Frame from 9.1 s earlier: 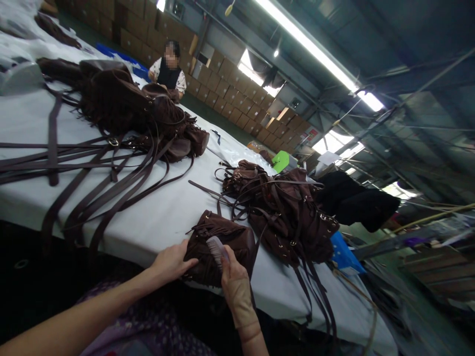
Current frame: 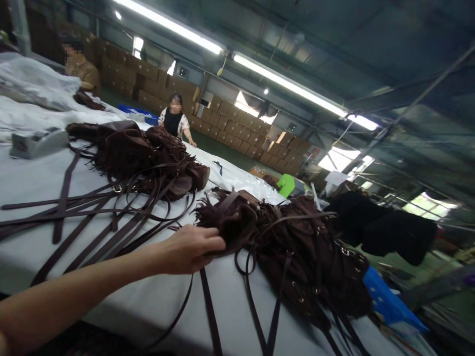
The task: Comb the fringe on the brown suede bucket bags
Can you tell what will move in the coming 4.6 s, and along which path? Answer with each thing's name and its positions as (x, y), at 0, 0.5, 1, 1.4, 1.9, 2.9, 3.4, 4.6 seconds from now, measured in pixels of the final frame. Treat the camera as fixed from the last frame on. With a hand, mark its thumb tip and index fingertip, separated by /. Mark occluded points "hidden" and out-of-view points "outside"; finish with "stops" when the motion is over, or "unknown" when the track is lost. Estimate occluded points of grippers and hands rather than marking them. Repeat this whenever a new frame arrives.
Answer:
pale lilac plastic comb: hidden hidden (223, 345) outside (229, 313) outside outside outside
brown suede fringed bucket bag: (229, 222) (187, 291) (188, 301) (178, 302) (176, 337) outside (167, 318) (186, 332)
left hand: (209, 256)/(215, 257) (158, 341)/(167, 341) (198, 249)/(199, 236) (207, 272)/(210, 266) (192, 282)/(187, 289) (203, 292)/(198, 289) (169, 272)/(167, 258) (170, 331)/(172, 322)

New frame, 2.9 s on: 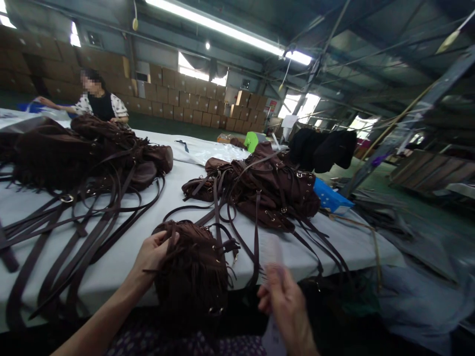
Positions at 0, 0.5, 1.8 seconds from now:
pale lilac plastic comb: (273, 265) (266, 283) (223, 272)
brown suede fringed bucket bag: (191, 275) (160, 265) (178, 265)
left hand: (182, 234)/(181, 236) (147, 234)/(143, 226) (163, 268)/(165, 265)
right hand: (260, 268)/(252, 273) (269, 295)/(265, 289) (231, 290)/(223, 278)

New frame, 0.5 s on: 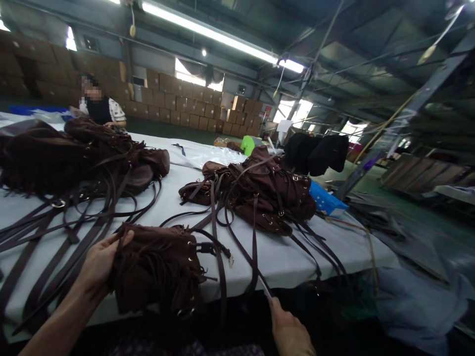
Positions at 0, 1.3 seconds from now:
pale lilac plastic comb: (266, 288) (222, 277)
brown suede fringed bucket bag: (158, 270) (177, 270)
left hand: (144, 238)/(141, 230) (161, 274)/(163, 270)
right hand: (269, 300)/(265, 294) (231, 295)/(222, 283)

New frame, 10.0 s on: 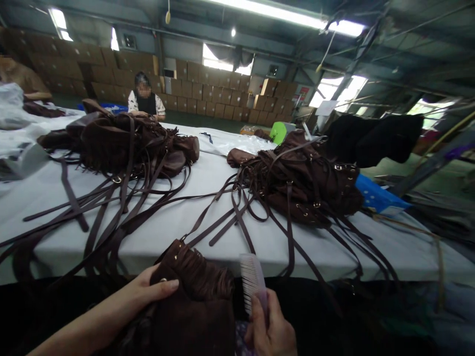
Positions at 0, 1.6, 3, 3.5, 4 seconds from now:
pale lilac plastic comb: (254, 287) hidden (242, 240) (261, 238) (267, 242)
brown suede fringed bucket bag: (191, 302) (209, 299) (212, 264) (202, 257) (203, 254)
left hand: (179, 278)/(187, 266) (224, 261)/(219, 257) (249, 247)/(235, 265) (229, 231)/(221, 249) (234, 228)/(226, 241)

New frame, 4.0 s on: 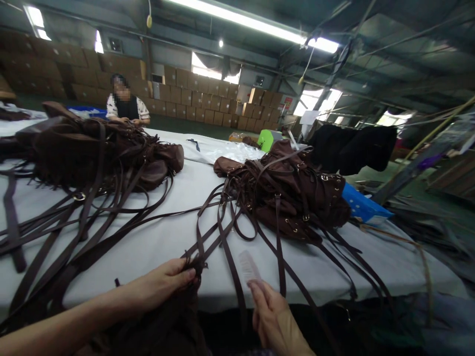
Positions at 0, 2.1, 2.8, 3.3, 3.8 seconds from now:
pale lilac plastic comb: (251, 272) (207, 336) (239, 275) hidden hidden
brown suede fringed bucket bag: (160, 316) outside (177, 347) (148, 341) outside
left hand: (204, 271)/(197, 284) (182, 268)/(180, 291) (226, 302)/(215, 328) (184, 300)/(176, 324) (194, 317)/(205, 320)
right hand: (255, 286)/(247, 282) (234, 347)/(217, 328) (264, 276)/(236, 264) unknown

